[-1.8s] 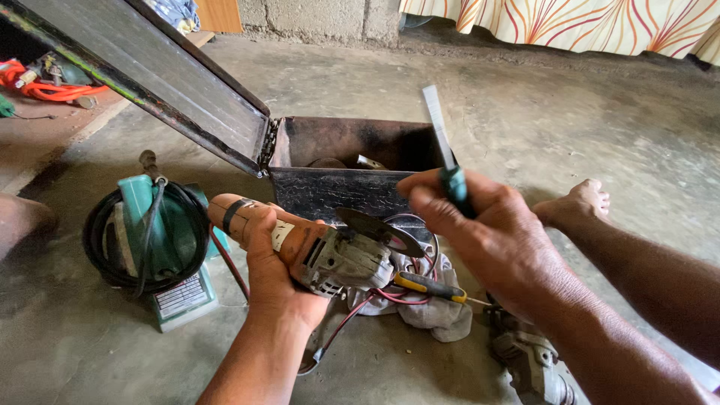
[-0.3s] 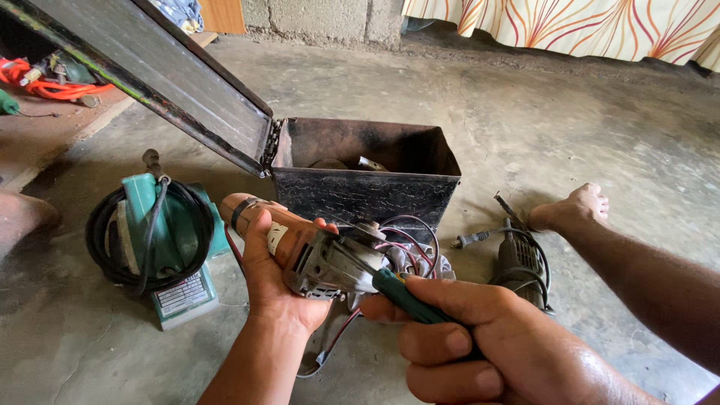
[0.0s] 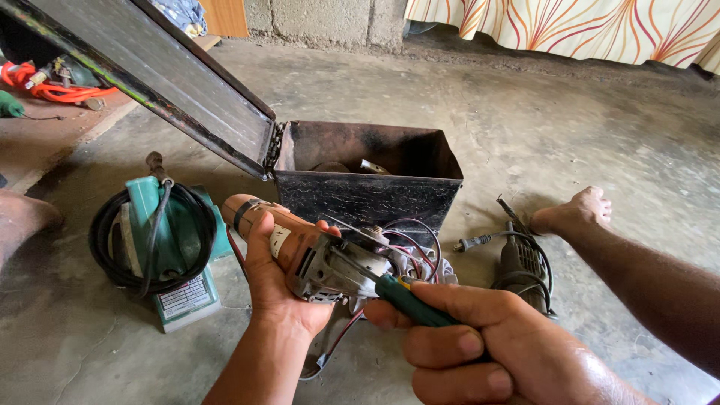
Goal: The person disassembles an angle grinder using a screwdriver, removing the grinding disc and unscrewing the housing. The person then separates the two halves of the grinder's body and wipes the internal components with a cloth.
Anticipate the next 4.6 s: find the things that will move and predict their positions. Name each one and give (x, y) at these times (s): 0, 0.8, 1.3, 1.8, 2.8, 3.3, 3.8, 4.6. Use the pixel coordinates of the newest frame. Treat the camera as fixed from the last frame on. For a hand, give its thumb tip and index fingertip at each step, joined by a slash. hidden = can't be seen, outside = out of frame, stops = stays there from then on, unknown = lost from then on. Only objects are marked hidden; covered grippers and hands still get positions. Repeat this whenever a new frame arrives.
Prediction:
green-handled screwdriver: (391, 290) (395, 292) (397, 299) (402, 300) (397, 296) (395, 281) (397, 268) (397, 264)
left hand: (263, 214)/(299, 218) (266, 213)/(289, 214) (266, 216)/(300, 213) (282, 225)/(316, 232) (267, 215)/(318, 225) (261, 219)/(300, 223) (254, 210)/(276, 247) (250, 208)/(265, 258)
right hand: (424, 290)/(383, 311) (434, 297)/(383, 316) (418, 293)/(386, 320) (409, 289)/(414, 325) (413, 296)/(403, 336) (406, 306)/(405, 263) (400, 277)/(408, 249) (416, 287)/(414, 255)

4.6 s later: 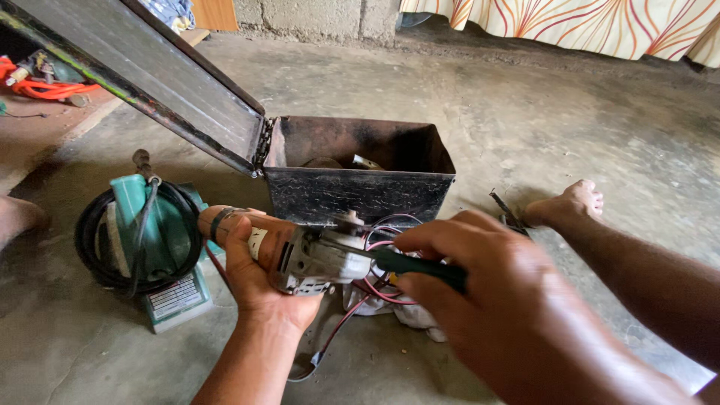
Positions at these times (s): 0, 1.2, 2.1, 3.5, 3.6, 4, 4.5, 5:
orange angle grinder: (288, 250) (273, 274) (291, 267) (295, 268) (293, 267) (294, 268) (278, 265) (280, 269)
green-handled screwdriver: (387, 260) (353, 310) (355, 325) (363, 311) (359, 312) (360, 328) (351, 326) (348, 317)
left hand: (238, 205)/(254, 256) (224, 229)/(289, 230) (240, 224)/(299, 232) (277, 225)/(314, 236) (272, 223)/(314, 234) (268, 221)/(320, 234) (247, 225)/(301, 233) (247, 225)/(302, 233)
right hand: (406, 283)/(404, 251) (382, 311)/(334, 342) (382, 326)/(354, 347) (364, 315)/(378, 341) (355, 316)/(361, 349) (386, 325)/(387, 339) (392, 319)/(368, 365) (380, 314)/(373, 343)

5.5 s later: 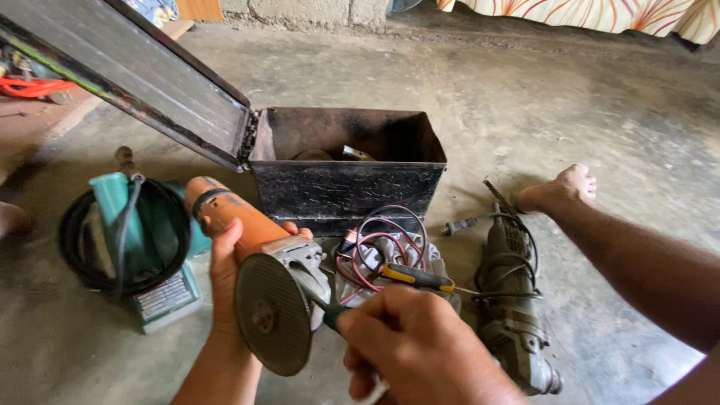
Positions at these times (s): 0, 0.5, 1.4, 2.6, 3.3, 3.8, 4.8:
green-handled screwdriver: (334, 315) (334, 325) (331, 314) (348, 330) (347, 305) (347, 284) (339, 300)
left hand: (233, 220)/(287, 227) (229, 219)/(284, 226) (225, 222)/(273, 227) (243, 217)/(282, 223) (234, 218)/(288, 226) (228, 218)/(285, 224) (210, 228)/(290, 229)
right hand: (355, 327)/(359, 347) (346, 307)/(334, 350) (334, 297)/(342, 323) (362, 310)/(352, 307) (380, 301)/(375, 293) (357, 287)/(342, 278) (351, 298)/(339, 294)

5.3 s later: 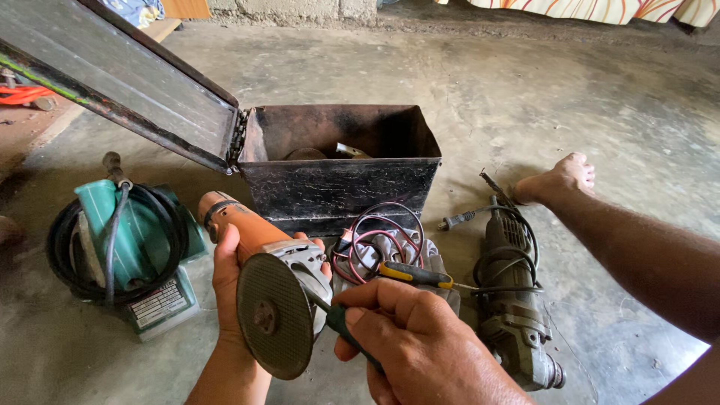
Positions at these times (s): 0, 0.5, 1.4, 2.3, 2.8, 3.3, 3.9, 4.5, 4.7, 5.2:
orange angle grinder: (270, 268) (267, 265) (265, 266) (265, 265) (261, 263) (258, 260) (257, 260) (252, 262) (250, 261) (259, 263)
green-handled screwdriver: (338, 318) (336, 312) (332, 309) (337, 305) (333, 275) (362, 291) (357, 286) (351, 284) (384, 278) (352, 263)
left hand: (223, 228)/(302, 238) (221, 226)/(297, 235) (217, 228)/(294, 236) (217, 228)/(289, 235) (211, 223)/(288, 231) (210, 220)/(286, 225) (210, 225)/(284, 228) (204, 224)/(281, 226) (201, 223)/(272, 224) (207, 225)/(285, 230)
right hand: (353, 315)/(341, 312) (351, 309)/(338, 305) (347, 300)/(339, 293) (343, 295)/(342, 286) (332, 285)/(328, 289) (367, 281)/(366, 313) (363, 281)/(362, 306) (348, 300)/(357, 275) (366, 287)/(371, 291) (317, 246)/(320, 265)

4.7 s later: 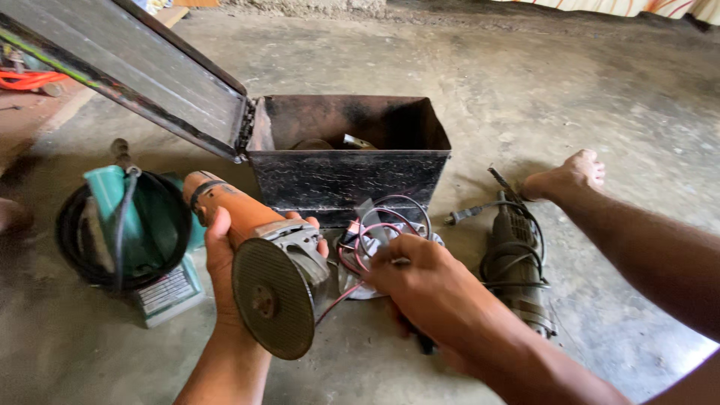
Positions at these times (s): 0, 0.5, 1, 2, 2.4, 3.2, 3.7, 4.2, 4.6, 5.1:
green-handled screwdriver: (394, 270) (362, 255) (355, 265) (404, 278) (340, 285) (340, 290) (337, 291) (344, 287) (356, 221) (300, 230)
small housing screw: (313, 239) (314, 241) (318, 234) (314, 367) stops
left hand: (213, 211)/(283, 214) (220, 213)/(295, 220) (218, 215)/(294, 221) (215, 211)/(288, 216) (218, 215)/(287, 217) (219, 216)/(295, 221) (218, 215)/(295, 221) (218, 214)/(291, 219) (222, 211)/(289, 217) (229, 213)/(278, 213)
right hand: (376, 278)/(380, 283) (328, 237)/(330, 255) (329, 231)/(332, 256) (385, 269)/(383, 274) (348, 289)/(338, 291) (345, 287)/(333, 295) (340, 286)/(330, 294) (355, 303)/(323, 267) (330, 236)/(347, 228) (297, 250)/(310, 248)

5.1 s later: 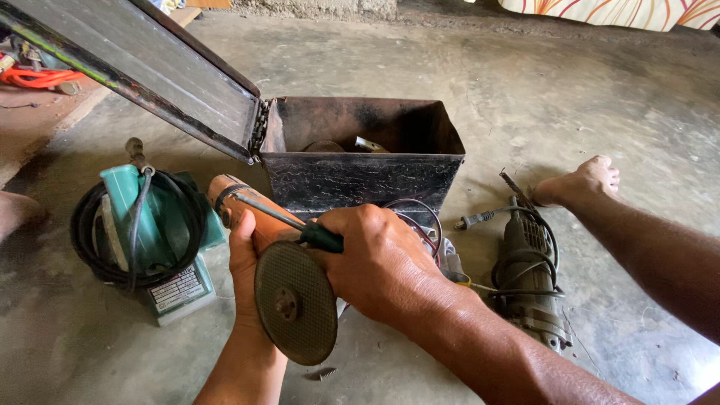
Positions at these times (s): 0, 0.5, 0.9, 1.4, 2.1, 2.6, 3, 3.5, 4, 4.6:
green-handled screwdriver: (312, 233) (312, 234) (307, 236) (315, 235) (320, 230) (323, 230) (322, 232) (392, 224) (391, 316) (384, 349)
left hand: (240, 214)/(288, 214) (239, 216)/(291, 218) (237, 218)/(287, 216) (240, 217)/(297, 222) (242, 212)/(294, 214) (240, 215)/(299, 222) (244, 217)/(292, 213) (228, 217)/(298, 224) stops
right hand: (308, 253)/(321, 251) (305, 252)/(319, 249) (300, 251)/(310, 242) (306, 255)/(320, 246) (308, 255)/(327, 257) (313, 256)/(332, 259) (310, 258)/(327, 257) (377, 249)/(380, 261) (380, 337)/(391, 333) (374, 249)/(371, 244)

